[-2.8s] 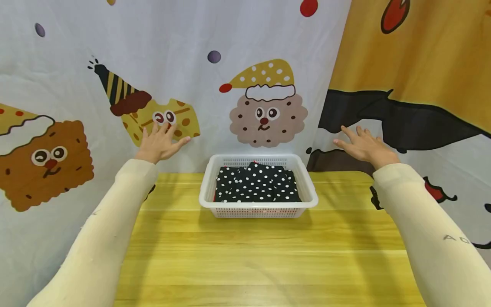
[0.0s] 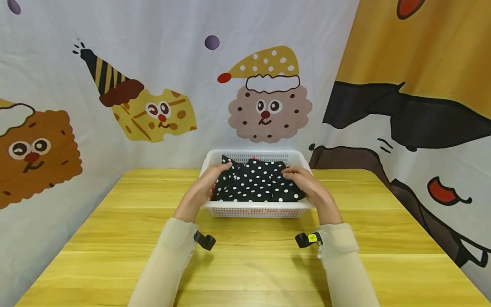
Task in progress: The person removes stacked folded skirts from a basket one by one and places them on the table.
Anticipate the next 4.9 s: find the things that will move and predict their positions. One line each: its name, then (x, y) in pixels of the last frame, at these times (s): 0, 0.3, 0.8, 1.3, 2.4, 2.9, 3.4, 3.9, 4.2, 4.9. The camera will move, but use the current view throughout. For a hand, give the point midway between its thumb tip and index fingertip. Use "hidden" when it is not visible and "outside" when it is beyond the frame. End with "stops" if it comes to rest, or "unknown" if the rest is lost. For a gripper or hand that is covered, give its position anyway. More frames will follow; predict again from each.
black polka-dot skirt: (256, 182) (257, 181) (262, 173) (263, 170) (236, 163) (198, 166) (162, 170) (145, 179) (144, 191) (156, 194)
left hand: (227, 164) (227, 163) (233, 166) (230, 163) (202, 159) (166, 163) (131, 167) (110, 174) (115, 181) (122, 194)
right hand: (285, 174) (288, 170) (295, 163) (295, 158) (272, 154) (235, 159) (198, 168) (175, 188) (171, 197) (175, 217)

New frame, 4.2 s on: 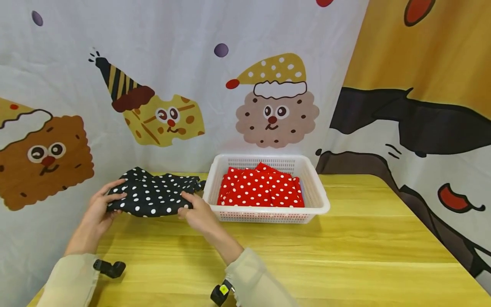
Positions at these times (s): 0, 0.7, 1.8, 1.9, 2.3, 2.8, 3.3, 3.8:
black polka-dot skirt: (153, 194) (165, 197) (165, 193) stops
left hand: (125, 184) (131, 197) (125, 196) (124, 193) (139, 172) (184, 158) (217, 156) (231, 164)
right hand: (179, 200) (183, 220) (188, 212) (184, 212) (194, 184) (270, 158) (308, 156) (301, 169)

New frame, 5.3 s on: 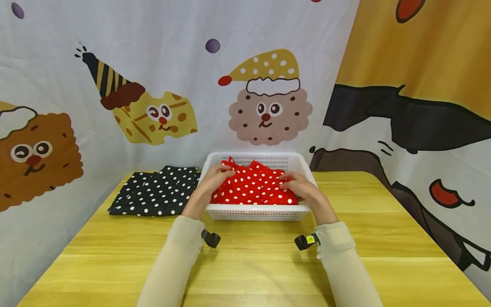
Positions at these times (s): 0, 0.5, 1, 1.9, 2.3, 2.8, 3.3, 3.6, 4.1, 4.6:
red polka-dot skirt: (255, 185) (255, 184) (257, 184) (257, 176) (259, 176) (259, 183) (257, 195) (263, 216) (262, 257) (262, 273)
left hand: (233, 170) (234, 171) (237, 176) (231, 164) (233, 157) (231, 163) (228, 177) (227, 194) (229, 236) (228, 256)
right hand: (282, 183) (282, 181) (280, 177) (288, 163) (290, 158) (290, 162) (297, 174) (301, 185) (307, 227) (303, 249)

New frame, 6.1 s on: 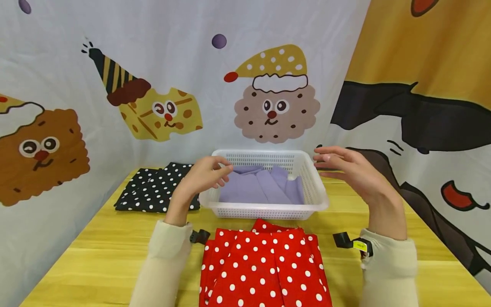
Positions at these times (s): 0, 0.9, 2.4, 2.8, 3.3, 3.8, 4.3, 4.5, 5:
lavender skirt: (262, 186) (262, 186) (258, 185) (258, 186) (258, 187) (257, 183) (259, 164) stops
left hand: (234, 170) (239, 173) (243, 184) (241, 180) (244, 178) (243, 172) (239, 154) (240, 156) (242, 157)
right hand: (319, 157) (292, 173) (278, 188) (276, 188) (277, 185) (275, 174) (287, 153) stops

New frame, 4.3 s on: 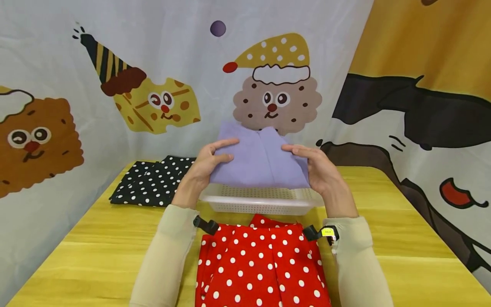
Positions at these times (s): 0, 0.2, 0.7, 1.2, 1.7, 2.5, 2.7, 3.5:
right hand: (287, 148) (288, 148) (286, 147) (282, 156) stops

